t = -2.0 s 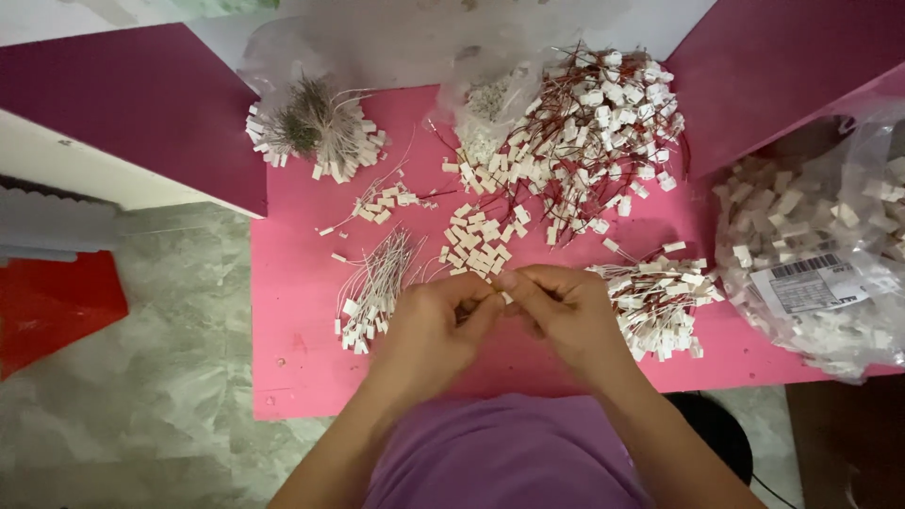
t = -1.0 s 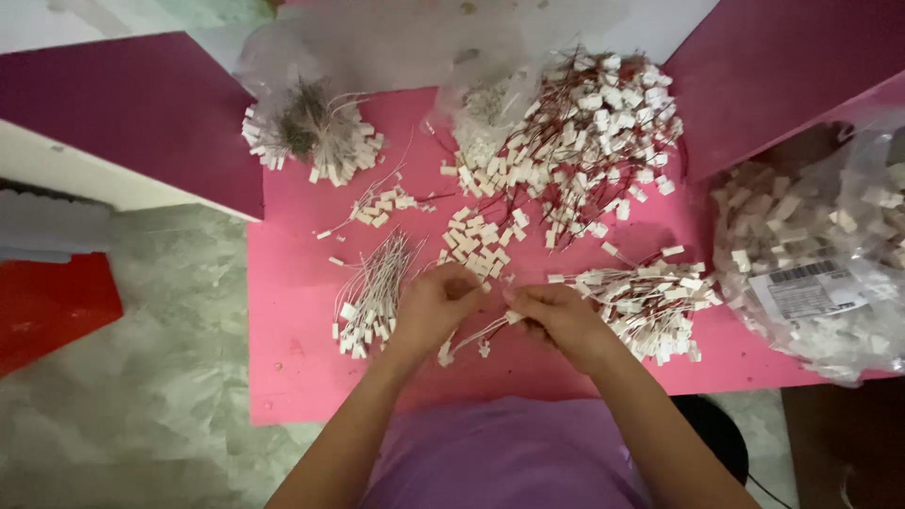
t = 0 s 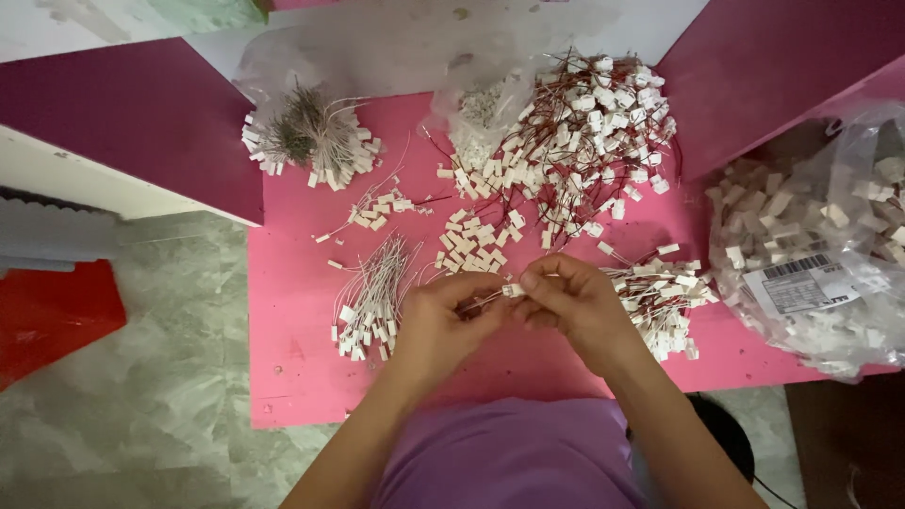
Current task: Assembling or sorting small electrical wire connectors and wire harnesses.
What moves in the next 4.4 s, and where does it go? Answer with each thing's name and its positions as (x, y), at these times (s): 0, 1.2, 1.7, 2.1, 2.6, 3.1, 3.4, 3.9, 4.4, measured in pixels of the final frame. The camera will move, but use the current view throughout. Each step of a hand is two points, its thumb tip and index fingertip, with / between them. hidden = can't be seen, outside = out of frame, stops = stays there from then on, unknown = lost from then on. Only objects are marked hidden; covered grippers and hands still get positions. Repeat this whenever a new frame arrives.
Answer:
white and red wire harness: (506, 293) (539, 321) (588, 296) (577, 301) hidden hidden hidden hidden hidden
red wire lead with white plug: hidden hidden hidden (572, 215) (499, 266) (480, 300) (475, 330) (486, 306) (421, 309)
left hand: (498, 303)/(501, 280) (526, 328)/(529, 307) (498, 315)/(498, 286) (493, 319)/(494, 298) (490, 265)/(491, 250) (460, 255)/(471, 253) (496, 288)/(503, 290) (493, 299)/(506, 305) (437, 292)/(450, 295)
right hand: (530, 276)/(522, 282) (550, 303)/(544, 310) (595, 267)/(603, 257) (561, 250)/(565, 235) (505, 265)/(497, 240) (483, 317)/(487, 278) (518, 266)/(505, 270) (511, 274)/(500, 276) (504, 296)/(497, 290)

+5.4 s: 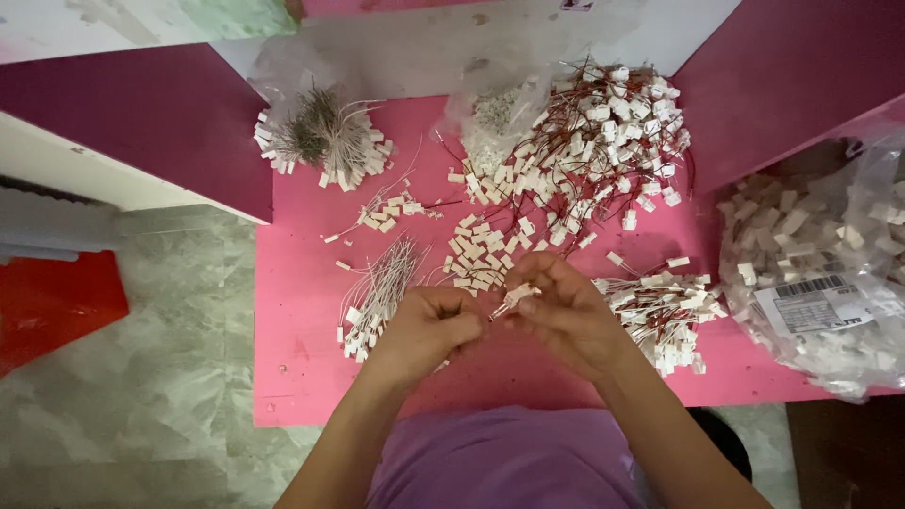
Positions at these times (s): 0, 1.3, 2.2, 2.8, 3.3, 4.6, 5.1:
red wire lead with white plug: (464, 339) (466, 336) (527, 335) (518, 318) (533, 308) (529, 308) (536, 318)
small white connector housing: (518, 296) (503, 302) (546, 319) (542, 307) (538, 295) (531, 288) (564, 294)
left hand: (478, 326)/(476, 336) (487, 308)/(486, 322) (499, 302)/(492, 294) (517, 301)/(520, 298) (523, 291)/(521, 269) (524, 301)/(527, 279) (395, 327)/(387, 332)
right hand: (526, 304)/(521, 273) (509, 309)/(500, 290) (546, 303)/(549, 319) (529, 302)/(517, 293) (543, 284)/(532, 289) (546, 276)/(539, 282) (573, 277)/(565, 279)

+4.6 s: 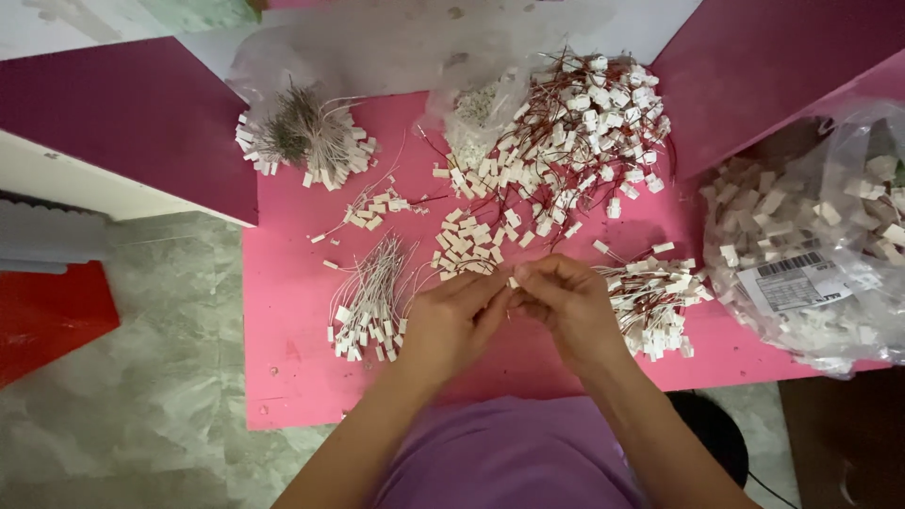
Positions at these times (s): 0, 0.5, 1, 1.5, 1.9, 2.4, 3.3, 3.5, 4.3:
red wire lead with white plug: (512, 303) (522, 313) (504, 341) (459, 353) (506, 345) (475, 368) (510, 343) (522, 337) (537, 397)
small white connector housing: (513, 283) (549, 288) (515, 310) (466, 325) (494, 306) (484, 329) (519, 305) (530, 296) (528, 364)
white two-wire lead with plug: hidden hidden (410, 328) (424, 303) (426, 265) (414, 243) (463, 353) (481, 343) (473, 278)
left hand: (506, 296)/(509, 273) (384, 327)/(376, 333) (425, 341)/(425, 329) (427, 320)/(427, 313) (424, 292)/(430, 280) (419, 260)/(435, 259) (483, 298)/(497, 308) (491, 299)/(506, 308) (466, 282)/(477, 278)
right hand: (528, 270)/(522, 276) (558, 270)/(550, 273) (513, 288)/(509, 298) (454, 309)/(454, 310) (477, 283)/(472, 289) (471, 303)/(458, 299) (508, 273)/(488, 274) (513, 265)/(503, 272) (501, 346)/(491, 348)

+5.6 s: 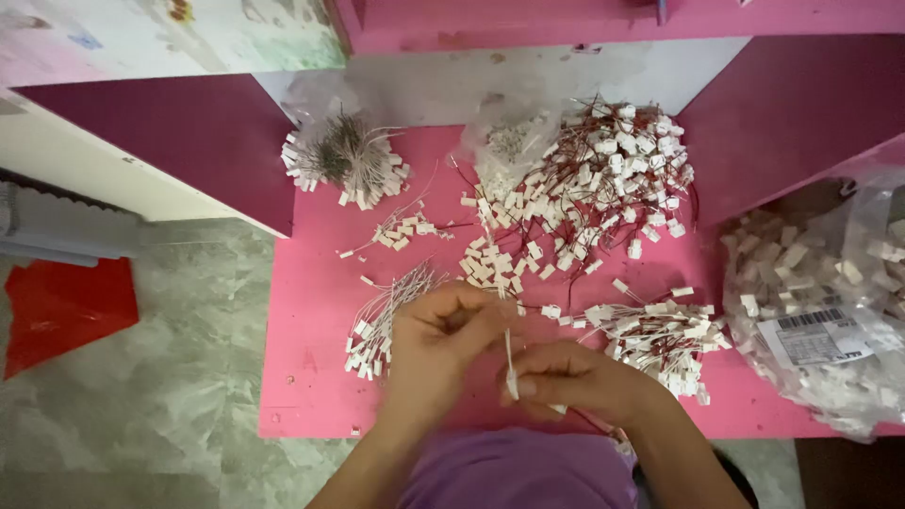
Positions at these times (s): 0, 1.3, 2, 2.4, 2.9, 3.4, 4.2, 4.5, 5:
red wire lead with white plug: (594, 426) (592, 386) (574, 394) (556, 390) (574, 361) (573, 360) hidden hidden (538, 379)
small white connector housing: (559, 409) (572, 352) (575, 358) (570, 348) (547, 331) (550, 340) (530, 341) (525, 354) (562, 353)
white two-wire lead with plug: (505, 314) (527, 332) (476, 376) (474, 375) (477, 375) (476, 372) (470, 386) (465, 391) (518, 387)
left hand: (496, 313)/(505, 306) (534, 335)/(532, 323) (511, 339)/(523, 338) (504, 340)/(513, 330) (513, 359)/(510, 366) (511, 356)/(505, 365) (518, 346)/(511, 355) (515, 356)/(518, 359) (437, 248)/(441, 244)
right hand: (523, 389)/(509, 405) (573, 332)/(566, 317) (554, 322)/(541, 315) (548, 310)/(545, 331) (568, 316)/(554, 312) (571, 323)/(555, 322) (540, 328)/(531, 317) (532, 342)/(521, 337) (565, 329)/(574, 360)

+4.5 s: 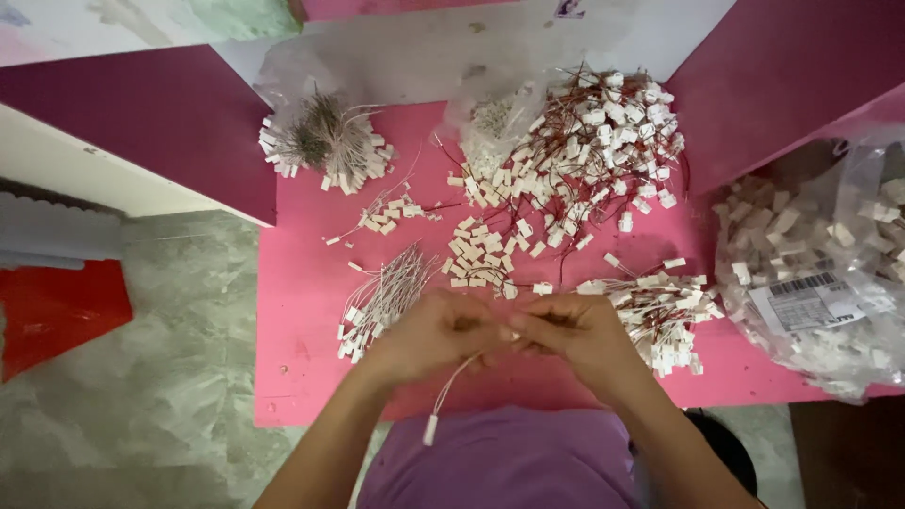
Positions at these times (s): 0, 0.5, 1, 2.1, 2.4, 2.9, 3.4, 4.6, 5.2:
small white connector housing: (515, 335) (554, 332) (546, 320) (527, 315) (531, 306) (533, 325) hidden hidden hidden
white two-wire lead with plug: (455, 375) (511, 368) (502, 354) (501, 331) (491, 346) (505, 352) (654, 316) hidden hidden
red wire lead with white plug: (527, 286) (527, 286) (527, 286) (527, 286) (527, 286) (527, 286) (527, 286) (543, 283) (508, 315)
left hand: (504, 337)/(508, 341) (427, 231)/(431, 227) (441, 240)/(444, 231) (508, 308)/(514, 287) (515, 319)/(528, 290) (525, 333)/(534, 311) (472, 273)/(470, 264) (524, 282)/(526, 261) (504, 275)/(512, 271)
right hand: (522, 323)/(512, 318) (556, 309)/(566, 339) (546, 298)/(557, 324) (534, 296)/(524, 299) (544, 285)/(543, 293) (542, 306)/(542, 321) (681, 296)/(677, 307) (550, 305)/(537, 308) (506, 346)/(499, 352)

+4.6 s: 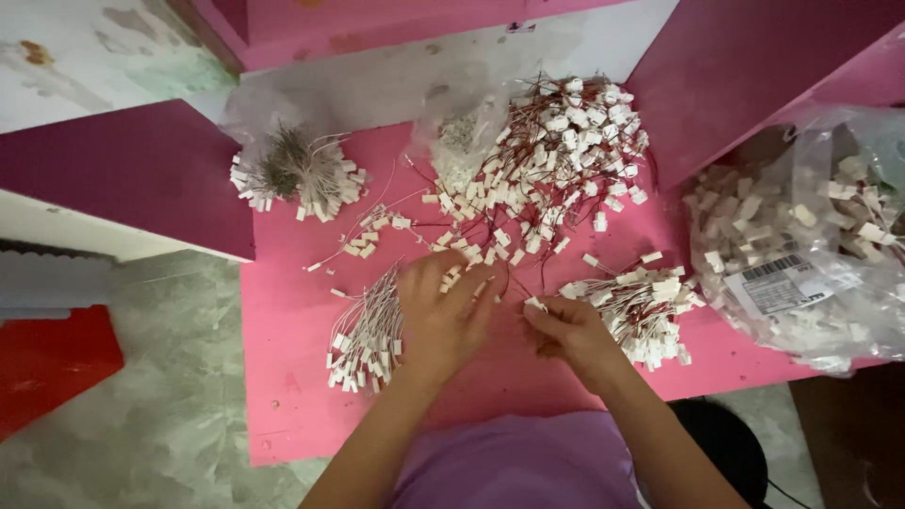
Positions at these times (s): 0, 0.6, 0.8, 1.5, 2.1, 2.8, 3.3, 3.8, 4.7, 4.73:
red wire lead with white plug: (522, 290) (488, 326) (481, 348) (490, 369) (495, 339) (427, 355) (427, 358) (433, 358) (441, 364) (441, 364)
small white connector housing: hidden hidden hidden hidden hidden hidden (478, 269) (481, 302) (487, 311) (485, 313)
left hand: (497, 293)/(497, 272) (480, 287)/(487, 282) (486, 296)/(496, 298) (510, 324)/(523, 330) (504, 333)/(515, 334) (438, 325)/(444, 336) (442, 327)/(446, 338) (455, 329)/(459, 341) (464, 332)/(469, 346) (463, 333)/(467, 345)
right hand: (530, 311)/(518, 315) (488, 357)/(484, 363) (523, 337)/(507, 318) (532, 300)/(526, 312) (519, 304)/(522, 317) (496, 319)/(489, 298) (475, 301)/(479, 276) (489, 306)/(484, 294) (495, 316)/(490, 303) (494, 316)/(488, 304)

